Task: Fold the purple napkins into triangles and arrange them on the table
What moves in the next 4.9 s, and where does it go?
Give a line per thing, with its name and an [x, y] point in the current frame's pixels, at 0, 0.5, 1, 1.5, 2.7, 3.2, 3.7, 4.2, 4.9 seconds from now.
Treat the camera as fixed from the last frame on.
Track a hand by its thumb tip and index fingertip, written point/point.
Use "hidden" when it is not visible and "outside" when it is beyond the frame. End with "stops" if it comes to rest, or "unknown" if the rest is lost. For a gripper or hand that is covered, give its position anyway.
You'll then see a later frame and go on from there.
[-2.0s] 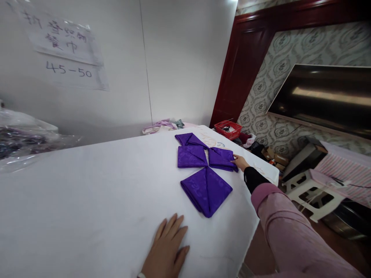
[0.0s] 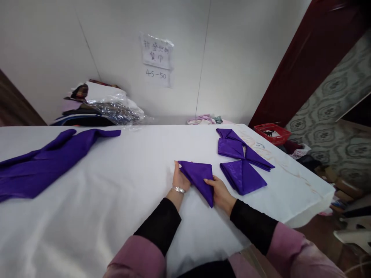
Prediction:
purple triangular napkin: [201, 178] [200, 177] [199, 180] [200, 182] [194, 177] [179, 197] [180, 203] stops
left hand: [178, 160]/[192, 161] [188, 163]/[190, 161] [189, 170]/[190, 166] [188, 168]/[190, 162] [187, 158]/[187, 155] [186, 233]/[204, 233] [163, 218]/[168, 207] [173, 219]/[179, 202] [176, 222]/[183, 211]
right hand: [203, 182]/[206, 176] [204, 170]/[206, 161] [195, 168]/[194, 162] [196, 169]/[192, 166] [199, 167]/[198, 160] [210, 192]/[203, 195] [195, 196]/[191, 188] [192, 194]/[185, 191] [190, 202]/[183, 199]

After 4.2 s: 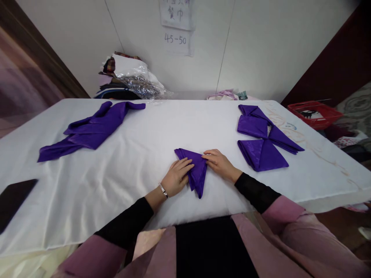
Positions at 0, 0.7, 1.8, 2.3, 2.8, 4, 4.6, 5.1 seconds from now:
left hand: [189, 178]/[194, 166] [191, 180]/[197, 174] [203, 200]/[204, 193] [199, 201]/[198, 198] [198, 199]/[203, 191] [171, 157]/[174, 150] [176, 150]/[179, 152] [172, 154]/[177, 151]
right hand: [206, 162]/[200, 159] [204, 168]/[198, 164] [207, 174]/[197, 171] [203, 186]/[197, 184] [202, 189]/[197, 186] [194, 183]/[191, 167] [197, 203]/[190, 186] [195, 187]/[191, 183]

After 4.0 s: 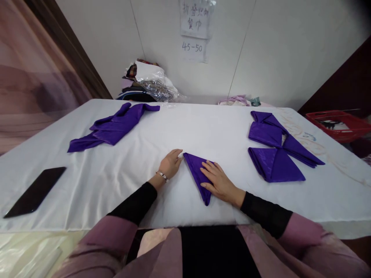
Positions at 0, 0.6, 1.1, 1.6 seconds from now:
purple triangular napkin: [198, 171] [199, 171] [197, 167] [213, 164]
left hand: [181, 159]/[183, 152] [185, 152]/[188, 154] [182, 156]/[186, 153] [201, 175]/[203, 172]
right hand: [202, 186]/[199, 170] [203, 208]/[197, 189] [202, 191]/[198, 186] [220, 144]/[218, 144]

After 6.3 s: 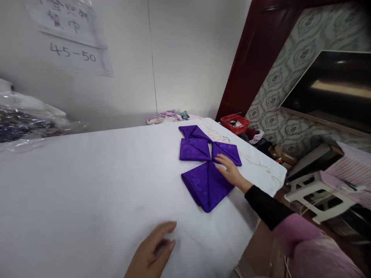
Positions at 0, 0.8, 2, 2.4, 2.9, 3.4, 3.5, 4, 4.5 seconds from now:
purple square-folded napkin: [208, 185] [206, 182] [217, 191] [218, 191] [216, 186] [221, 177] [220, 179] stops
left hand: [175, 236]/[179, 219] [204, 200]/[198, 179] [205, 171]/[207, 170] [209, 193]/[206, 173] [210, 206]/[215, 193] [211, 188]/[215, 184] [210, 191]/[214, 187] [206, 193]/[214, 187] [202, 183]/[211, 183]
right hand: [217, 165]/[214, 158] [214, 186]/[215, 177] [229, 189]/[230, 182] [229, 220]/[223, 189] [218, 212]/[214, 191] [216, 195]/[217, 180] [214, 199]/[216, 182] [222, 206]/[219, 189] [217, 199]/[215, 185]

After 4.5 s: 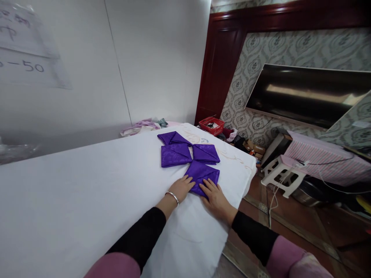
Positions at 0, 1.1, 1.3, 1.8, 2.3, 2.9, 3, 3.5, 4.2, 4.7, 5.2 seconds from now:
purple square-folded napkin: [202, 178] [201, 179] [202, 179] [201, 177] [202, 180] [198, 187] [200, 190] [179, 188] stops
left hand: [187, 186]/[196, 183] [159, 229]/[166, 217] [154, 252]/[162, 237] [172, 210]/[173, 201] [189, 180]/[184, 182] [180, 193]/[178, 194] [180, 196]/[178, 197] [160, 197]/[157, 198] [160, 198]/[154, 203] [179, 209]/[171, 191] [181, 212]/[177, 196]
right hand: [203, 197]/[200, 184] [212, 200]/[213, 184] [214, 202]/[216, 185] [219, 167]/[222, 167] [212, 168]/[215, 171] [207, 174]/[210, 177] [207, 176]/[211, 179] [188, 173]/[192, 174] [192, 176]/[197, 175] [186, 179]/[185, 169] [192, 218]/[185, 203]

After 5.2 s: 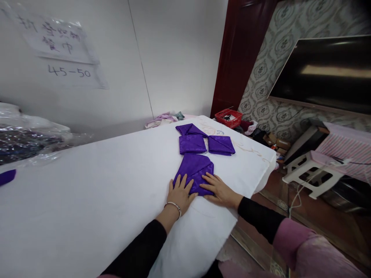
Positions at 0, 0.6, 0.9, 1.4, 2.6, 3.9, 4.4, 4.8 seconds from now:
purple square-folded napkin: [195, 173] [195, 171] [195, 173] [195, 172] [204, 168] stops
left hand: [196, 193]/[193, 179] [197, 189]/[193, 177] [186, 195]/[180, 180] [182, 187]/[187, 178] [195, 192]/[197, 178] [156, 219]/[159, 209] stops
right hand: [205, 198]/[200, 185] [206, 194]/[200, 184] [208, 192]/[200, 184] [206, 188]/[197, 182] [226, 178]/[213, 170] [196, 193]/[191, 181] [188, 185]/[188, 172] [185, 166]/[187, 155]

